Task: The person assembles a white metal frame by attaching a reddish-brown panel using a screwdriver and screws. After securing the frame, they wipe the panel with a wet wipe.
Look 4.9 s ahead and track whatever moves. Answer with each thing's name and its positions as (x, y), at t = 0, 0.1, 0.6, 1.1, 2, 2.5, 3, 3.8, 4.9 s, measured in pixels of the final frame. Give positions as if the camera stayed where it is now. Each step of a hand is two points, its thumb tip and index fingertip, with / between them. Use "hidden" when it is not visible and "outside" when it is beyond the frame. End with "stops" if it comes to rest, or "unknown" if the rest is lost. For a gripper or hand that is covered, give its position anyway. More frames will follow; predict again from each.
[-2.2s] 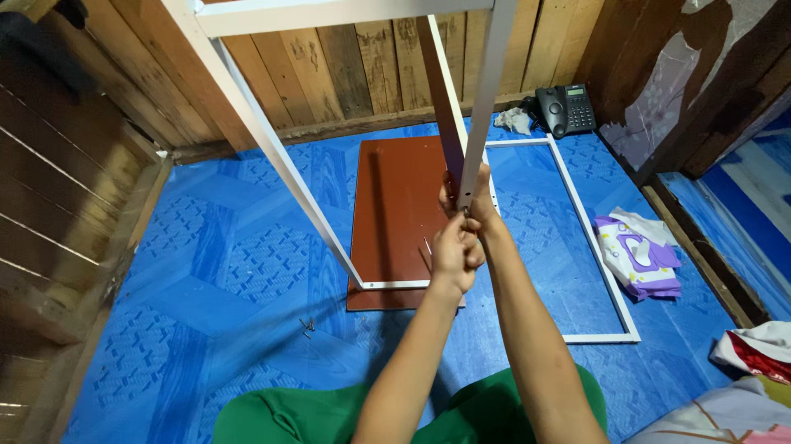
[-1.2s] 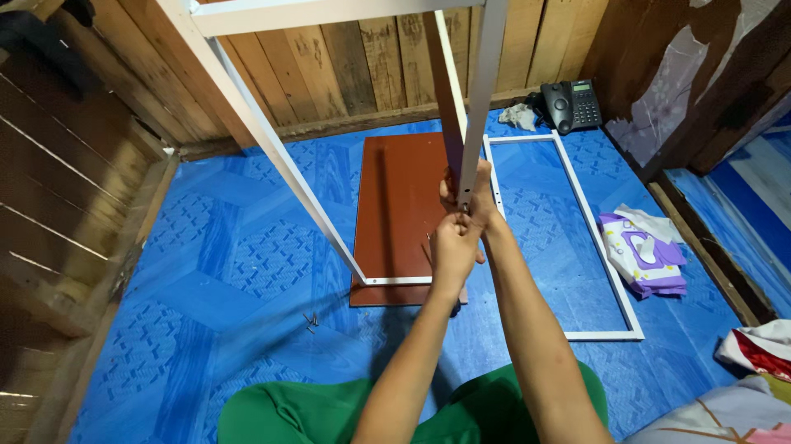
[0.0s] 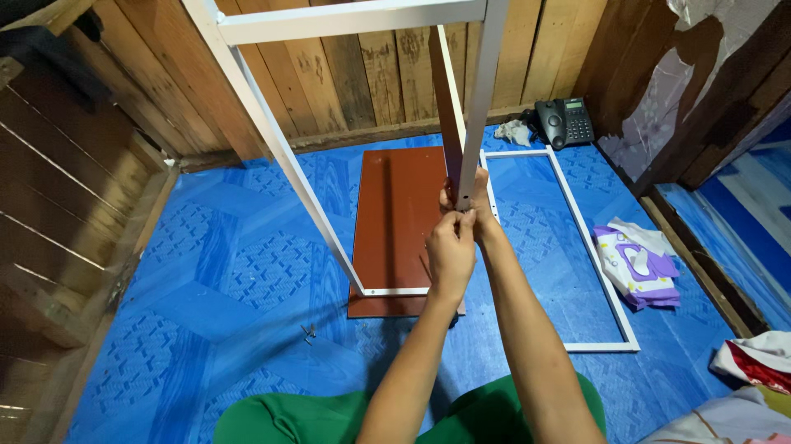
narrow brown and white board: (449, 109) (447, 105) (450, 109) (450, 109) (455, 109) (457, 107) (461, 108) (465, 142) (500, 148)
small metal screw: (463, 212) (462, 210) (465, 217) (462, 215) (464, 216) (472, 227) (444, 245) hidden hidden
left hand: (471, 210)/(468, 223) (466, 209)/(468, 225) (452, 216)/(473, 237) (466, 215)/(468, 230) (475, 211)/(468, 234) (465, 236)/(468, 239) (443, 245)/(456, 260) (421, 317)/(413, 314) (426, 325)/(417, 314)
right hand: (480, 163)/(447, 186) (487, 167)/(447, 186) (490, 173)/(447, 187) (489, 170)/(447, 188) (490, 174)/(448, 187) (485, 167)/(449, 185) (494, 167)/(453, 184) (505, 167)/(458, 186) (503, 155)/(480, 174)

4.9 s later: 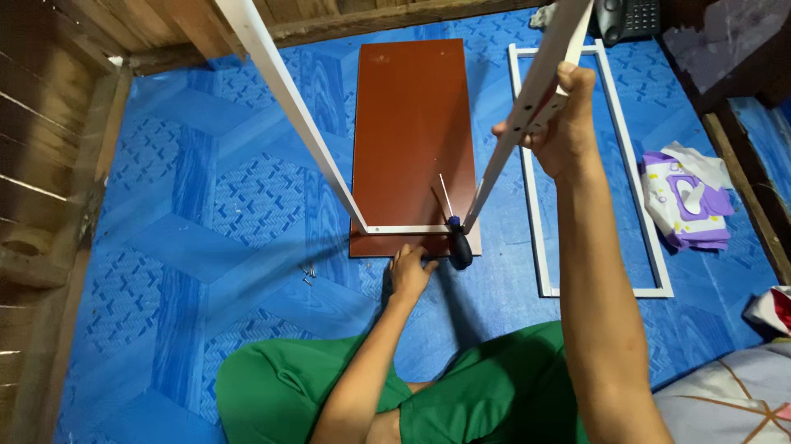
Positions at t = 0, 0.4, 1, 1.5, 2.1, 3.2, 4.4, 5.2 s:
narrow brown and white board: (566, 55) (577, 46) (591, 51) (611, 89) (576, 144) (554, 181) (548, 190) (548, 190)
left hand: (436, 264)/(426, 252) (443, 254)/(433, 242) (476, 215)/(470, 208) (550, 190)/(549, 178) (548, 206)/(559, 200) (523, 246)/(526, 244) (436, 243)/(445, 245) (428, 250)/(427, 248)
right hand: (573, 67)/(527, 95) (560, 113)/(533, 143) (547, 175)/(537, 171) (554, 217)/(560, 211) (542, 222)/(576, 228) (537, 261)/(559, 266) (455, 256)/(471, 245) (451, 267)/(470, 266)

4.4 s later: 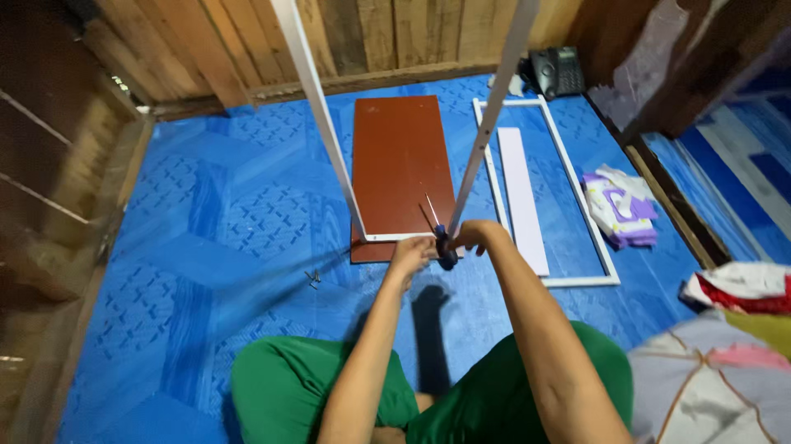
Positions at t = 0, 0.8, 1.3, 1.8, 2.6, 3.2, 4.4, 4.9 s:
screwdriver with blue and black handle: (442, 238) (442, 238) (440, 227) (440, 230) (408, 245) (397, 233) (388, 224) (412, 188)
left hand: (431, 238)/(438, 241) (424, 253)/(422, 252) (418, 264)/(420, 250) (412, 268)/(413, 262) (423, 261)/(417, 264) (407, 249)/(401, 253) (390, 238)/(378, 226) (423, 199)/(411, 188)
right hand: (447, 251)/(460, 245) (444, 268)/(461, 268) (440, 268)/(458, 249) (434, 262)/(448, 256) (424, 284)/(419, 268) (425, 263)/(439, 246) (459, 169)/(455, 169) (456, 171)/(447, 183)

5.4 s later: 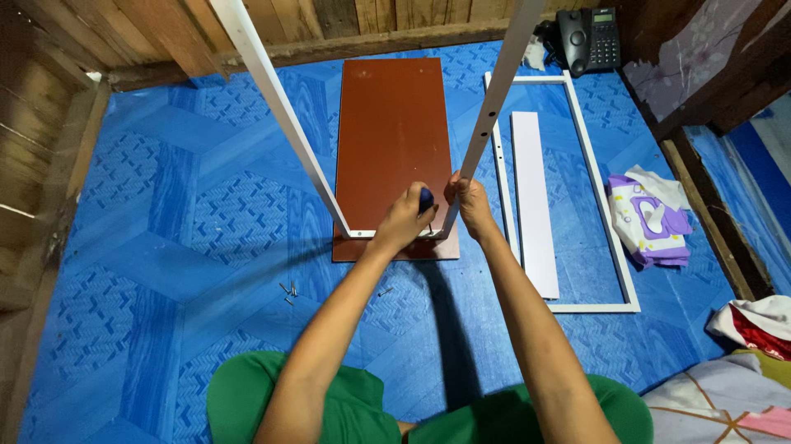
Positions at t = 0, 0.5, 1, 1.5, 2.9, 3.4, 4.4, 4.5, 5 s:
screwdriver with blue and black handle: (425, 201) (436, 196) (434, 211) (433, 220) (431, 219) (419, 214) (431, 215) stops
left hand: (436, 208)/(425, 189) (449, 198)/(426, 193) (438, 200)/(435, 199) (434, 216)/(436, 212) (434, 214)/(428, 210) (429, 201)/(414, 188) (434, 208)/(440, 199) (433, 205)/(439, 197) (446, 195)/(433, 190)

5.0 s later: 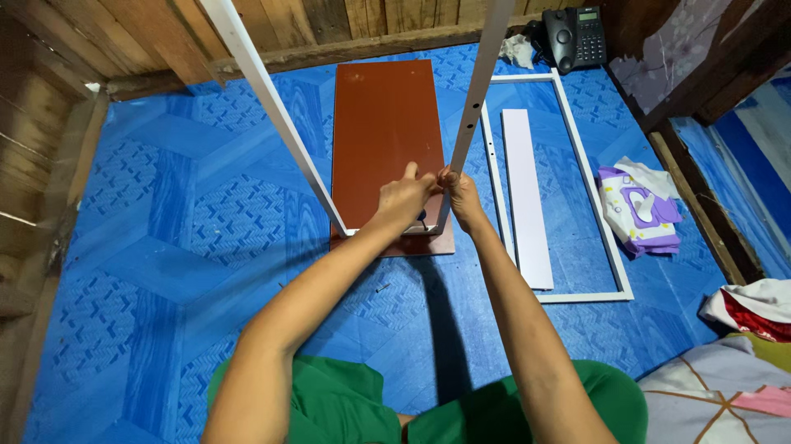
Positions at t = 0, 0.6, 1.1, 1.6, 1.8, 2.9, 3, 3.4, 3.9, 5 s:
screwdriver with blue and black handle: (421, 213) (421, 214) (414, 213) (422, 211) (418, 214) (410, 219) (410, 217) (411, 216) (412, 216) (403, 214)
left hand: (438, 191)/(426, 187) (405, 225)/(427, 216) (426, 186)/(403, 192) (419, 213)/(422, 196) (431, 204)/(403, 208) (418, 200)/(392, 201) (417, 197)/(393, 201) (402, 217)/(415, 198) (418, 194)/(392, 203) (408, 196)/(387, 205)

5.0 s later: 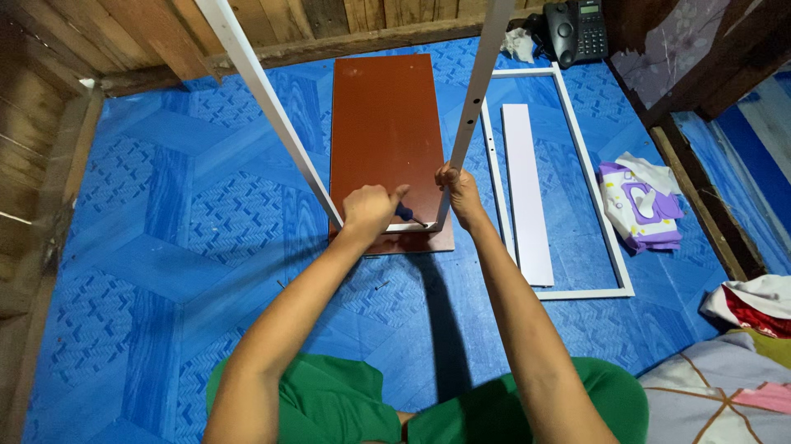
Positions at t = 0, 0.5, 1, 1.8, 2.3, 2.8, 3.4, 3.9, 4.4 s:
screwdriver with blue and black handle: (403, 212) (410, 211) (393, 216) (398, 257) (412, 257) stops
left hand: (408, 193)/(387, 202) (405, 214)/(405, 200) (385, 191)/(366, 208) (378, 239)/(371, 248) (396, 244)/(394, 240) (428, 221)/(425, 226) (432, 231)/(425, 222) (430, 233)/(425, 225) (424, 224)/(420, 227)

